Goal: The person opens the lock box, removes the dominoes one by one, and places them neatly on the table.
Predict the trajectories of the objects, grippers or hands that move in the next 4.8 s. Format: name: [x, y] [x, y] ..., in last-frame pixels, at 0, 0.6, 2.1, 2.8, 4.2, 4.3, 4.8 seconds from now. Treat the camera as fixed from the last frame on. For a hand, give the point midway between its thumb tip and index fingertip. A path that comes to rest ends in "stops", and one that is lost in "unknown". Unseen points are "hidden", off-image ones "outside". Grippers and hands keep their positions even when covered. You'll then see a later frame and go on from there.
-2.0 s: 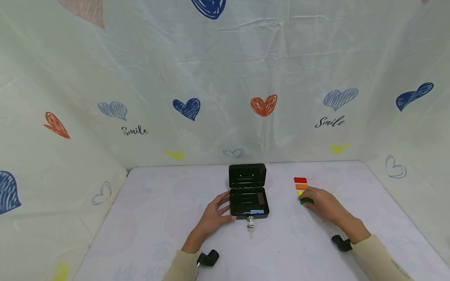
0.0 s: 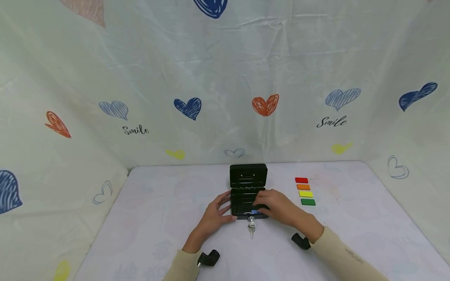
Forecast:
light blue domino: [257, 212] [256, 212] [254, 212] [254, 208] [256, 199] [258, 198] [270, 195]
right hand: [255, 213] [253, 212] [252, 213] [252, 211] [251, 202] [253, 202] [265, 199]

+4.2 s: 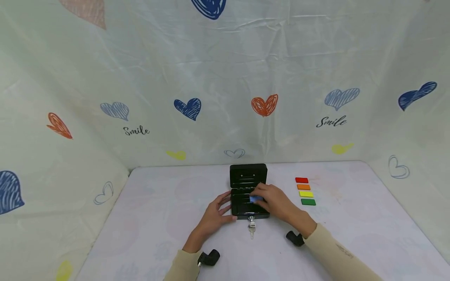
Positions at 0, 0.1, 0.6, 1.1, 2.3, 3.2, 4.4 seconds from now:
light blue domino: [256, 199] [258, 198] [270, 195] [278, 195] [303, 207] [310, 213] [311, 211]
right hand: [251, 202] [253, 202] [265, 199] [274, 200] [299, 211] [305, 218] [306, 216]

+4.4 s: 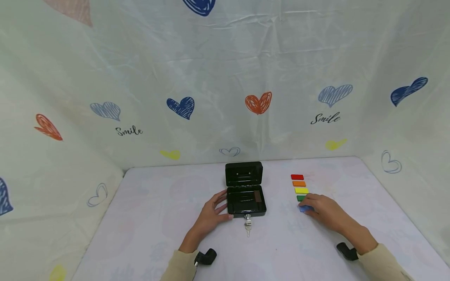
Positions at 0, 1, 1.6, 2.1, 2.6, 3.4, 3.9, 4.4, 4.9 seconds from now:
right hand: [301, 213] [302, 211] [298, 211] [279, 214] [261, 209] [251, 203] [250, 203] [248, 205] [242, 207]

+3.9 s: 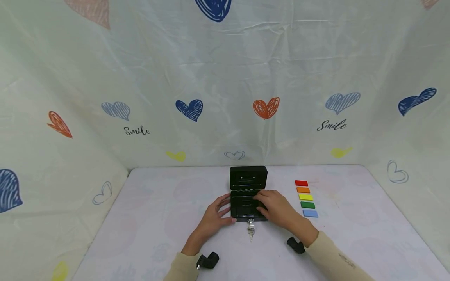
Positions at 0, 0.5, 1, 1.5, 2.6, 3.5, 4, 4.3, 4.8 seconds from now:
brown domino: hidden hidden hidden hidden [251, 201] [291, 208] [308, 218] [312, 223] [314, 223]
right hand: [254, 207] [252, 208] [246, 210] [245, 207] [246, 205] [287, 212] [304, 223] [307, 228] [309, 227]

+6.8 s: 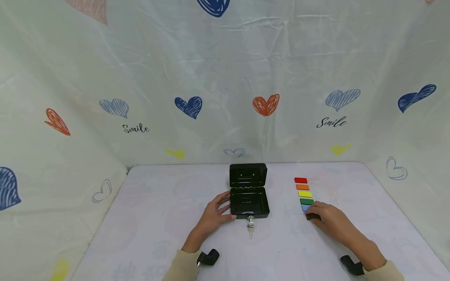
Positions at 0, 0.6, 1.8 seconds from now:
right hand: [308, 221] [312, 221] [320, 219]

